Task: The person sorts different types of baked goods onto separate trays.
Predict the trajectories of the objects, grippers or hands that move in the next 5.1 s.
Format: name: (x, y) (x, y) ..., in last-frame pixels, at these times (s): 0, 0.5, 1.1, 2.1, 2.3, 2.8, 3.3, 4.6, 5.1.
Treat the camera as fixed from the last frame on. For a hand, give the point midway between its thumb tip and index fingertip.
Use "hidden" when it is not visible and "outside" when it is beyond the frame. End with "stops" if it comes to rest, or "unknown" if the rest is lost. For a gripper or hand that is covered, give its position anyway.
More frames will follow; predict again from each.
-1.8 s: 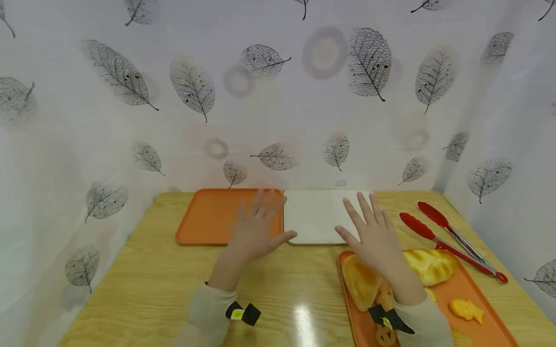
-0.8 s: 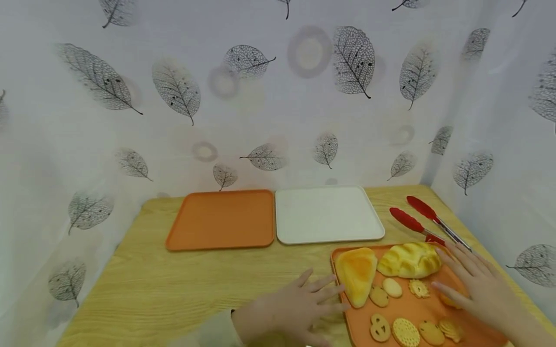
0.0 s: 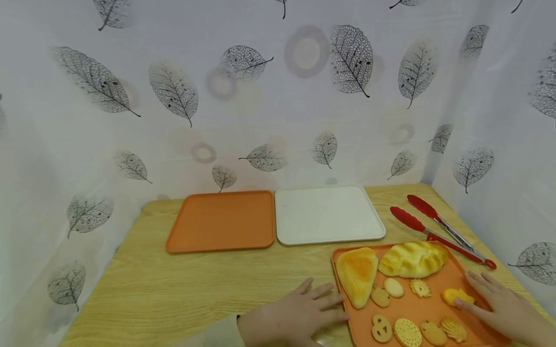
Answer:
large orange serving tray: (414, 299) (396, 299) (360, 300) (303, 296) (295, 295) (288, 296) stops
long ridged bread roll: (414, 260) (399, 262) (366, 263) (316, 261) (310, 260) (304, 261) stops
triangular bread: (356, 274) (340, 274) (306, 276) (256, 274) (251, 273) (244, 274) stops
fish-shaped cookie: (457, 298) (440, 301) (402, 303) (345, 299) (339, 298) (332, 299) stops
small scallop-edged cookie: (420, 288) (402, 289) (366, 290) (313, 288) (307, 288) (300, 288) stops
right hand: (462, 287) (447, 292) (415, 302) (367, 306) (361, 306) (352, 307) (364, 266) (444, 231) (441, 237)

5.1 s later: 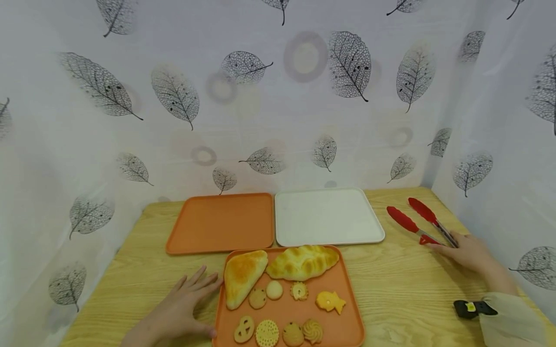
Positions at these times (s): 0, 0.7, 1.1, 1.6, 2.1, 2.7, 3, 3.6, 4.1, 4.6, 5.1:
red-tipped metal tongs: (434, 233) (433, 233) (432, 221) (408, 218) (377, 241) (368, 255) (368, 255) (371, 252) (373, 242) (357, 218) (321, 206)
long ridged bread roll: (302, 263) (302, 263) (302, 263) (302, 263) (302, 263) (302, 263) (301, 262) (304, 261) (307, 246) (292, 220) (267, 213)
right hand: (440, 240) (442, 236) (439, 227) (415, 225) (382, 244) (370, 257) (369, 257) (373, 255) (379, 245) (365, 222) (329, 206)

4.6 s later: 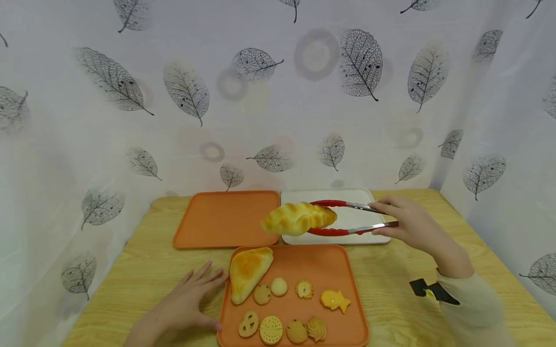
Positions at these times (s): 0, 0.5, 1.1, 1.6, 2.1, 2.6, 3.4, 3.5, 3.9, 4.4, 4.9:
red-tipped metal tongs: (365, 218) (329, 205) (300, 194) (289, 197) (287, 198) (292, 201) (310, 220) (310, 226) (307, 243) (302, 247) (302, 246)
long ridged bread roll: (299, 218) (274, 210) (252, 199) (246, 204) stops
right hand: (372, 222) (336, 206) (305, 195) (293, 198) (290, 199) (296, 201) (315, 220) (315, 226) (312, 241) (307, 245) (307, 244)

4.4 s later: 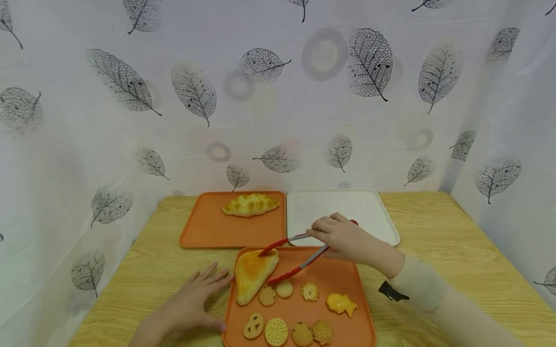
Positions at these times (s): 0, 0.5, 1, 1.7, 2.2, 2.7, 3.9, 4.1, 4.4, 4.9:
red-tipped metal tongs: (308, 249) (308, 248) (321, 242) (321, 217) (292, 206) (268, 207) (256, 208) (264, 208) (280, 209) (318, 220)
triangular bread: (254, 273) (254, 274) (265, 264) (262, 233) (237, 223) (219, 224) (205, 226) stops
right hand: (314, 247) (313, 246) (327, 242) (325, 217) (293, 206) (269, 208) (256, 209) (264, 208) (282, 210) (321, 222)

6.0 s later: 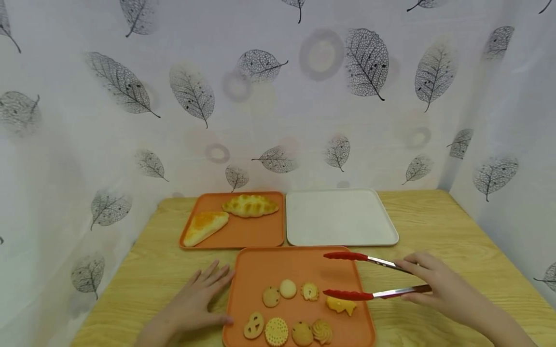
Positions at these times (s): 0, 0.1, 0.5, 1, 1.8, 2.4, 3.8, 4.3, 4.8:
red-tipped metal tongs: (391, 279) (395, 285) (400, 302) (399, 302) (404, 270) (416, 235) (399, 203) (397, 202) (397, 208)
fish-shaped cookie: (341, 304) (341, 304) (341, 304) (342, 302) (345, 268) (362, 229) (364, 198) stops
right hand: (396, 282) (400, 288) (406, 305) (405, 304) (410, 275) (423, 240) (407, 209) (403, 209) (404, 215)

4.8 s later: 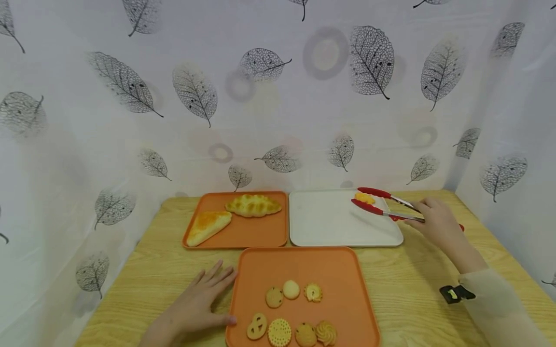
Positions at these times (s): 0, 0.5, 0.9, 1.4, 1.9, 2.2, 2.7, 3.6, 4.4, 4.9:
red-tipped metal tongs: (401, 208) (396, 232) (388, 253) (373, 281) (368, 288) (367, 288) (367, 287) (389, 261) (420, 237) (425, 237)
small scallop-edged cookie: (314, 292) (314, 292) (314, 292) (314, 292) (314, 292) (314, 292) (313, 291) (331, 256) (368, 224) (375, 224)
right hand: (409, 216) (405, 237) (395, 260) (378, 283) (373, 291) (372, 292) (371, 291) (393, 266) (425, 242) (431, 243)

